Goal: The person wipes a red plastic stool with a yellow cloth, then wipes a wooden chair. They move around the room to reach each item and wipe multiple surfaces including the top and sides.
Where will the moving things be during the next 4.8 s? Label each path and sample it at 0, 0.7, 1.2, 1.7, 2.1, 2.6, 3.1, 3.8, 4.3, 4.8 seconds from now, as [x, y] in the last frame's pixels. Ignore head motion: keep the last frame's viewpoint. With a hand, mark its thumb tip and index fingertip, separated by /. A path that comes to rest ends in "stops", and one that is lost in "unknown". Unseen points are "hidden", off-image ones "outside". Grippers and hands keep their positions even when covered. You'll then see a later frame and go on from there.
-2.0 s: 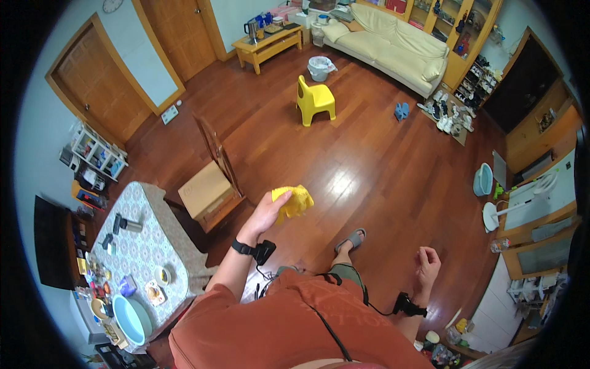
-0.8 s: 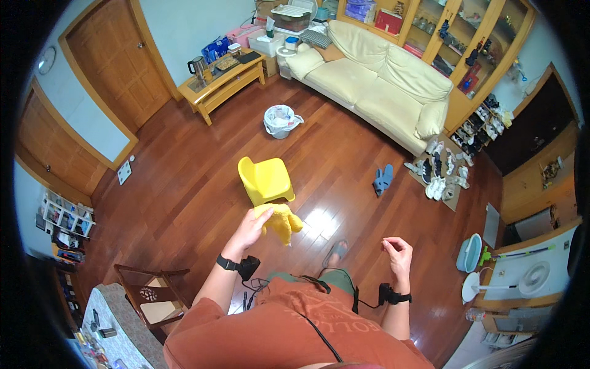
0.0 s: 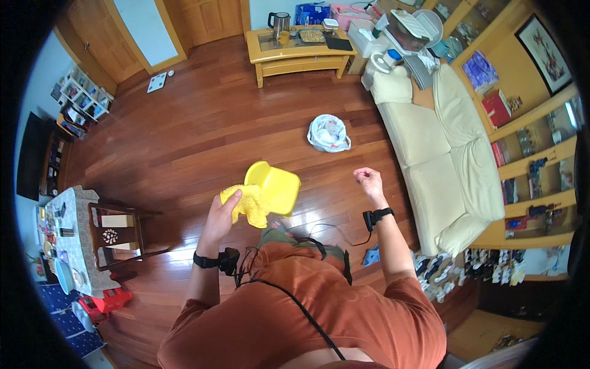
yellow cloth: [247, 203] [265, 152] [285, 145] [269, 224] [254, 304] [220, 341] [156, 317] [118, 297] [93, 274] [83, 256]
left hand: [240, 191]/[250, 190] [252, 154]/[248, 162] [271, 159]/[265, 166] [263, 242]/[261, 236] [247, 323]/[244, 311] outside/[216, 360] [159, 348]/[160, 340] [122, 314]/[122, 310] [101, 299]/[94, 294] [76, 272]/[76, 271]
right hand: [356, 171]/[354, 172] [342, 119]/[342, 115] [345, 119]/[342, 115] [318, 140]/[314, 134] [249, 283]/[240, 281] [204, 304]/[207, 302] [145, 282]/[149, 281] [114, 278]/[108, 270] [93, 249]/[87, 247] [83, 228]/[85, 233]

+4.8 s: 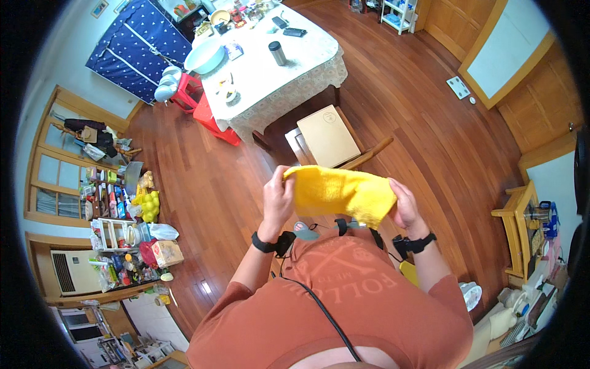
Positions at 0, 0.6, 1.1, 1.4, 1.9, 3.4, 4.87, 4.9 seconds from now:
yellow cloth: [339, 193] [400, 132] [377, 149] [369, 150] [317, 179] [317, 175] [321, 181] [320, 180]
left hand: [295, 177]/[294, 172] [277, 189]/[278, 170] [252, 194]/[253, 182] [245, 201]/[246, 190] [232, 206]/[233, 195] [229, 220]/[230, 211] [220, 227]/[225, 222] [219, 224]/[224, 219]
right hand: [388, 182]/[376, 181] [396, 150]/[398, 142] [375, 158]/[376, 141] [366, 157]/[365, 150] [299, 193]/[303, 185] [299, 188]/[304, 186] [312, 189]/[317, 185] [312, 191]/[317, 186]

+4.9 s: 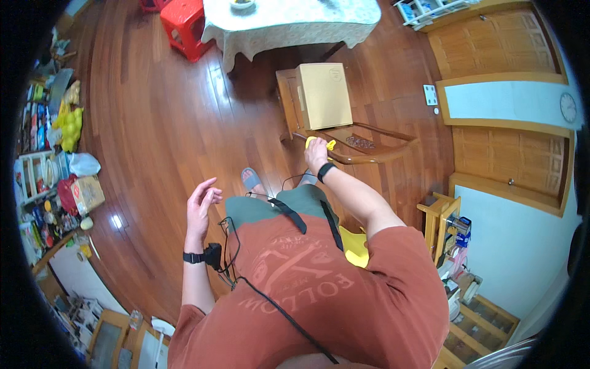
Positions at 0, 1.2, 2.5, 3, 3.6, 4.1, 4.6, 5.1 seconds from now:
yellow cloth: [320, 143] [400, 150] [389, 136] [353, 134] [357, 134] [395, 132] [359, 146] [358, 135]
left hand: [211, 190]/[215, 181] [310, 156]/[309, 145] [352, 152]/[343, 138] [352, 160]/[338, 143] [354, 160]/[339, 143] [359, 153]/[345, 137] [351, 160]/[336, 140] [352, 162]/[335, 145]
right hand: [309, 153]/[313, 148] [403, 161]/[402, 148] [386, 125]/[381, 133] [349, 125]/[351, 129] [354, 130]/[350, 132] [395, 128]/[393, 132] [364, 150]/[363, 149] [353, 140]/[353, 139]

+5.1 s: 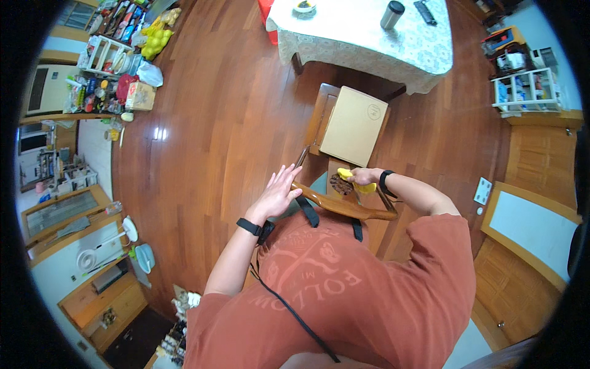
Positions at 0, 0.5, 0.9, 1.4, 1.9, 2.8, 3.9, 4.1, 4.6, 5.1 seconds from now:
yellow cloth: [356, 180] [328, 159] [322, 168] [333, 200] [337, 212] [386, 195] [368, 168] [367, 168] [343, 176] [349, 217]
left hand: [301, 191]/[298, 167] [300, 195]/[285, 168] [299, 193]/[286, 166] [305, 187]/[296, 162] [305, 185]/[312, 175] [301, 187]/[307, 178] [302, 191]/[313, 178] [297, 192]/[302, 172] [305, 191]/[315, 177] [312, 194]/[326, 189]
right hand: [345, 180]/[351, 181] [329, 163]/[333, 165] [322, 171]/[326, 171] [337, 210]/[341, 205] [338, 224]/[332, 214] [393, 199]/[395, 192] [371, 172]/[371, 166] [366, 170]/[370, 169] [340, 180]/[342, 173] [342, 217]/[348, 211]

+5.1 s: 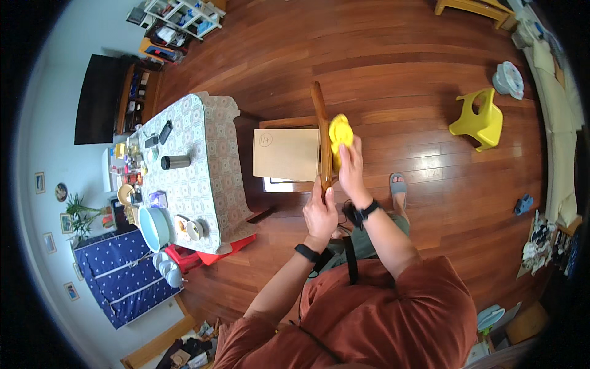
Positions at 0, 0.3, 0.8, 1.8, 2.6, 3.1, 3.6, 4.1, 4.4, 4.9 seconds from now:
yellow cloth: [340, 135] [319, 123] [318, 141] [329, 151] [323, 169] [335, 170] [327, 161] [327, 146] [334, 174] [329, 153]
left hand: [327, 188]/[318, 173] [328, 187]/[317, 173] [323, 196]/[310, 184] [321, 194]/[310, 178] [322, 199]/[310, 185] [325, 191]/[313, 176] [320, 200]/[309, 187] [320, 204]/[306, 200] [319, 202]/[303, 196] [321, 205]/[309, 204]
right hand: [341, 144]/[335, 138] [329, 118]/[324, 124] [320, 136]/[319, 137] [333, 150]/[329, 148] [326, 162]/[323, 159] [331, 175]/[333, 158] [328, 159]/[329, 154] [327, 151]/[327, 146] [335, 171]/[337, 167] [329, 158]/[329, 149]

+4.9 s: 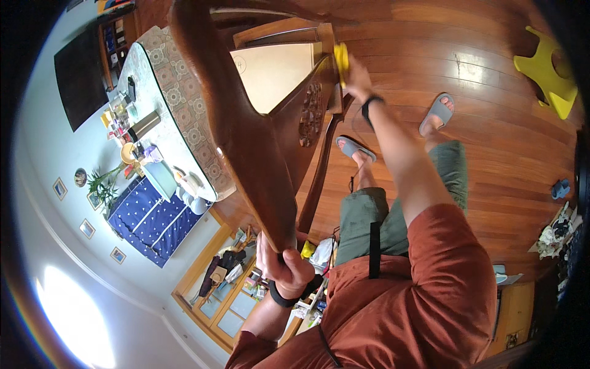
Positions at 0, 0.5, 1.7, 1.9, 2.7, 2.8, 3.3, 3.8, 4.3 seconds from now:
yellow cloth: [342, 64] [332, 133] [280, 237] [280, 197] [340, 155] [333, 162] [277, 124] [309, 111] [318, 136]
left hand: [287, 251]/[278, 223] [295, 229]/[272, 197] [257, 214]/[273, 223] [258, 184]/[271, 180] [336, 162]/[346, 149] [333, 177]/[339, 160] [272, 131]/[277, 123] [322, 119]/[320, 111] [310, 139]/[312, 132]
right hand: [342, 72]/[342, 58] [332, 139]/[329, 125] [282, 267]/[275, 238] [259, 201]/[216, 164] [276, 141]/[221, 87] [279, 140]/[225, 85] [296, 131]/[239, 80] [286, 134]/[238, 83] [272, 139]/[223, 96]

